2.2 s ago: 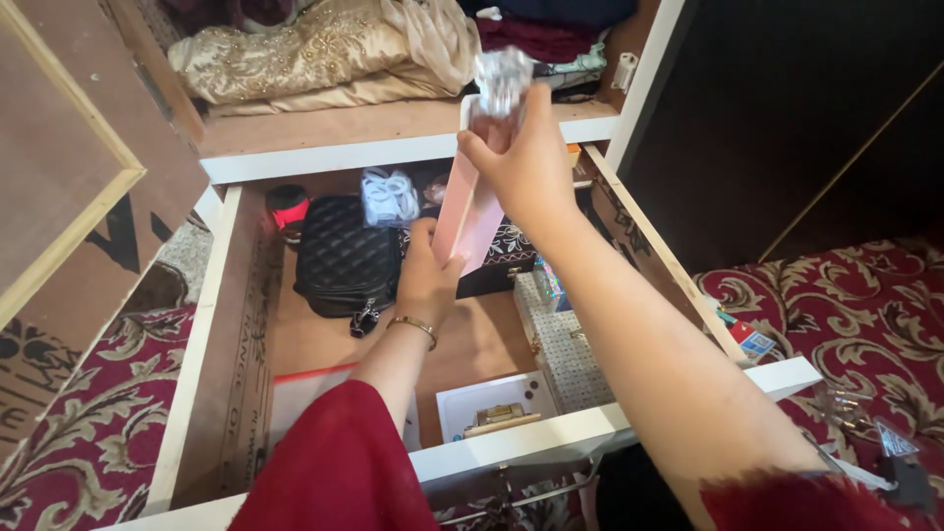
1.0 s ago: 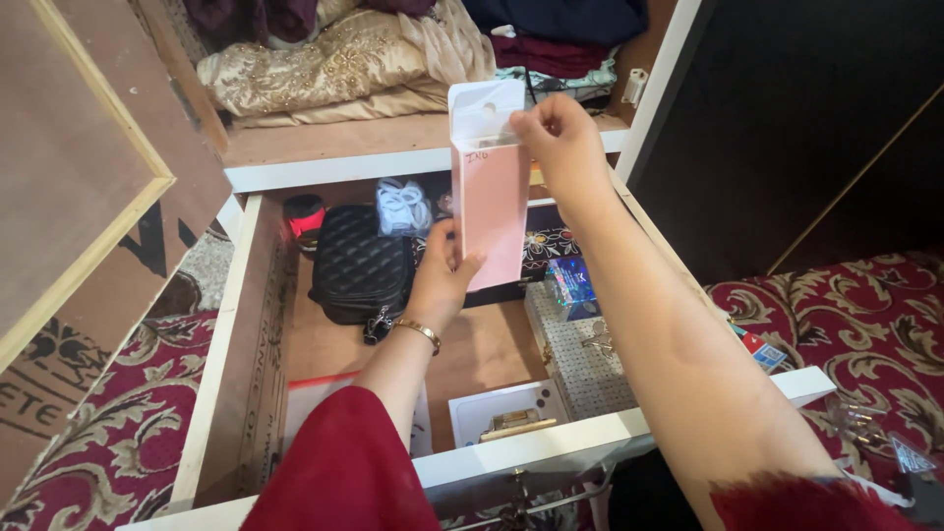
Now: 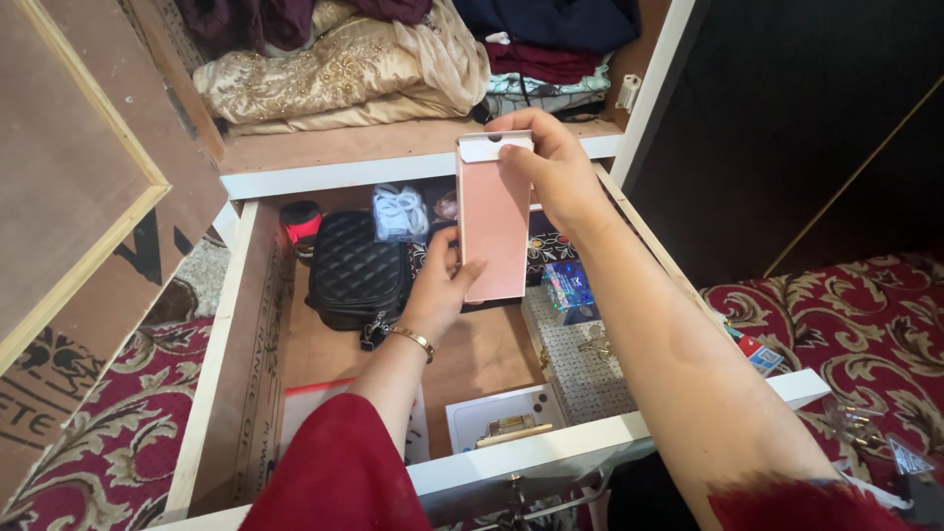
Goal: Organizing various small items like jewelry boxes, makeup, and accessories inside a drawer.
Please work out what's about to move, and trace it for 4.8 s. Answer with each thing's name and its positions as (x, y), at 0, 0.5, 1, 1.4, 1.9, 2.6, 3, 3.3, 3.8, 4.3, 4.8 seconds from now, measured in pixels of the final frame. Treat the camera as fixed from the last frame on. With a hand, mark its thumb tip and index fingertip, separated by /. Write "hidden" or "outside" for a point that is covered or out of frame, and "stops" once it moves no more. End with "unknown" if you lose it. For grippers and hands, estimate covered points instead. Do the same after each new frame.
pink perfume box: (494, 221) (498, 222) (500, 222) (501, 223) (498, 222) (512, 229) (489, 275) stops
left hand: (483, 260)/(469, 234) (485, 263)/(473, 237) (484, 263)/(471, 238) (487, 264)/(474, 236) (485, 259)/(472, 239) (477, 198)/(468, 170) (464, 224)/(450, 194) (462, 227)/(449, 202) (457, 224)/(447, 199) stops
right hand: (505, 147)/(495, 129) (510, 135)/(507, 122) (519, 122)/(513, 135) (513, 131)/(505, 132) (504, 138)/(490, 139) (512, 125)/(506, 141) (479, 182)/(481, 192) (479, 185)/(486, 199) (476, 183)/(482, 189) stops

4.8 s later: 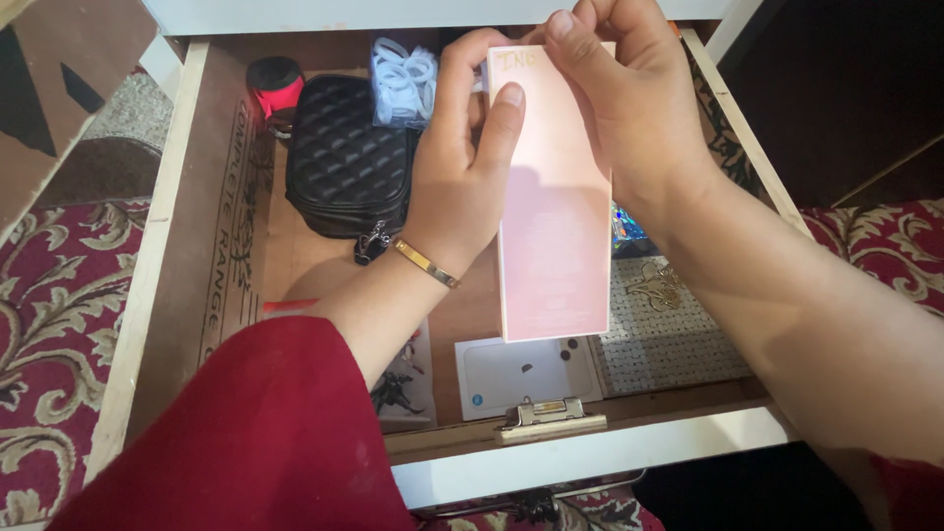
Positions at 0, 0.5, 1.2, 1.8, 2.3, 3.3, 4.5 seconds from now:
pink perfume box: (553, 198) (556, 196) (558, 195) (558, 196) (561, 197) (565, 223) (562, 196)
left hand: (517, 97)/(503, 43) (519, 96)/(505, 40) (520, 97)/(507, 46) (520, 99)/(505, 47) (520, 99)/(507, 47) (513, 117)/(519, 120) (506, 101)/(505, 105)
right hand: (558, 22)/(571, 41) (565, 20)/(576, 32) (564, 24)/(580, 34) (564, 24)/(580, 34) (566, 20)/(581, 31) (548, 85)/(542, 103) (574, 57)/(559, 80)

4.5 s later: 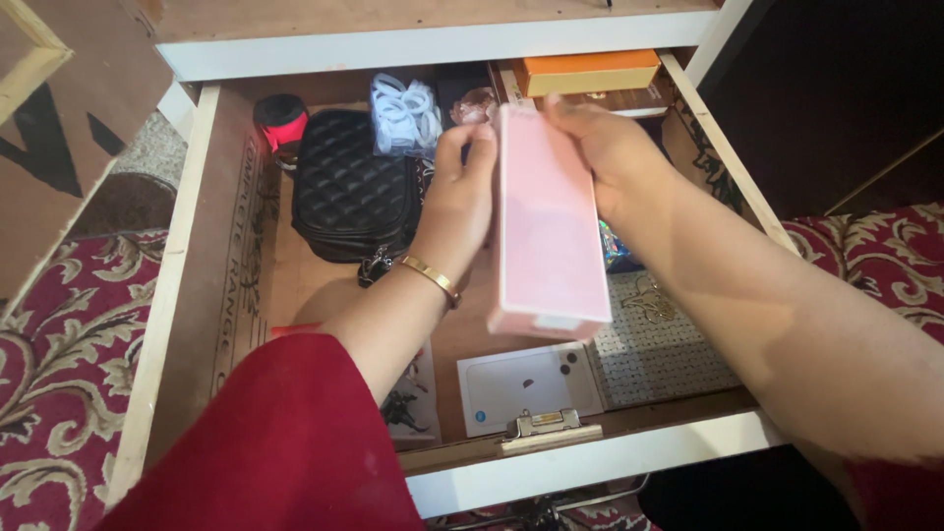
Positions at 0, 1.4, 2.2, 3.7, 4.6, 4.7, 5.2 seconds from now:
pink perfume box: (549, 218) (592, 133) (586, 133) (491, 155) (528, 148) stops
left hand: (491, 136)/(492, 139) (500, 162)/(512, 172) (502, 171)/(509, 176) (379, 136)/(372, 95) (403, 104)/(431, 103) (405, 107)/(431, 104) (396, 108)/(430, 105)
right hand: (552, 93)/(540, 114) (701, 64)/(675, 64) (700, 71)/(678, 70) (575, 99)/(558, 131) (610, 52)/(579, 87) stops

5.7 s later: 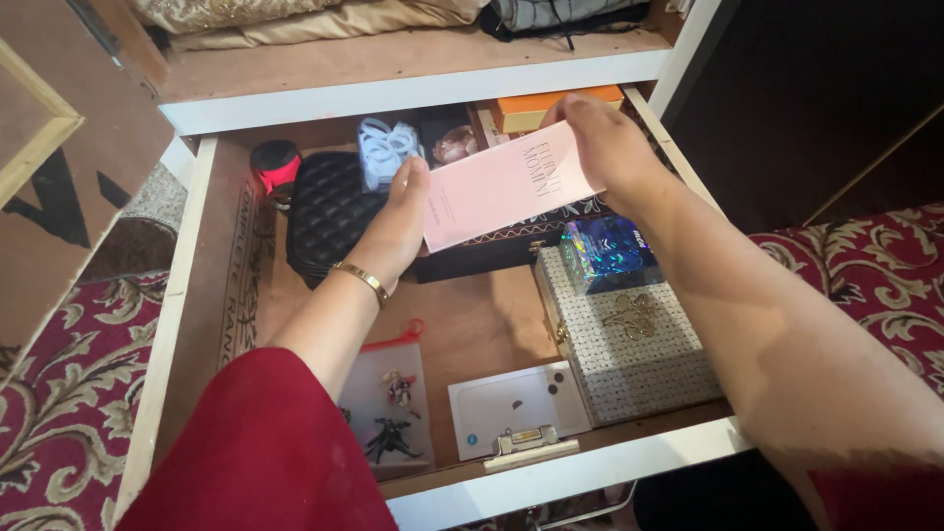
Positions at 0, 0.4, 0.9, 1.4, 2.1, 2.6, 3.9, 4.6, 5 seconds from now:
pink perfume box: (509, 186) (524, 209) (541, 223) (560, 251) (563, 266) (598, 299) (619, 306) (627, 319) (632, 344)
blue holographic box: (609, 251) (609, 251) (609, 251) (609, 251) (609, 251) (609, 251) (609, 251) (607, 207) (605, 196)
left hand: (416, 169)/(414, 163) (448, 211)/(468, 227) (461, 225)/(472, 236) (481, 242)/(491, 257) (486, 253)/(492, 270) (522, 276)/(530, 295) (558, 300)/(543, 294) (567, 325)/(558, 307) (574, 345)/(562, 334)
right hand: (571, 100)/(546, 130) (573, 118)/(556, 143) (585, 148)/(572, 162) (583, 139)/(583, 159) (583, 145)/(583, 156) (650, 100)/(640, 112) (612, 220)/(611, 185) (599, 270)/(556, 207) (594, 268)/(553, 202)

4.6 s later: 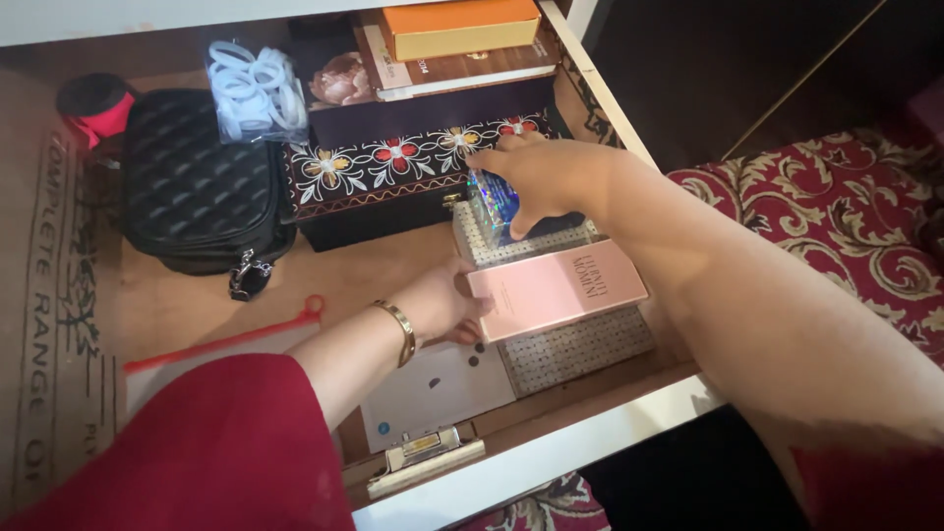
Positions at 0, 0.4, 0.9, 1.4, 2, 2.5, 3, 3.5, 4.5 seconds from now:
pink perfume box: (558, 291) (564, 318) (516, 308) (565, 306) (565, 303) (563, 303) (546, 299) (569, 307) (602, 290)
blue holographic box: (524, 204) (518, 199) (514, 198) (519, 196) (524, 196) (523, 196) (522, 185) (522, 182) (529, 191)
left hand: (492, 303)/(482, 280) (500, 326)/(487, 311) (454, 252)/(441, 244) (498, 288)/(495, 248) (504, 295)/(493, 269) (487, 271)/(485, 258) (476, 269)/(470, 256) (510, 254)/(511, 231) (571, 285)/(575, 269)
right hand: (525, 237)/(472, 162) (519, 236)/(468, 157) (512, 237)/(465, 155) (519, 234)/(469, 160) (515, 234)/(468, 159) (512, 233)/(469, 158) (504, 215)/(463, 144) (516, 211)/(468, 140) (499, 209)/(476, 153)

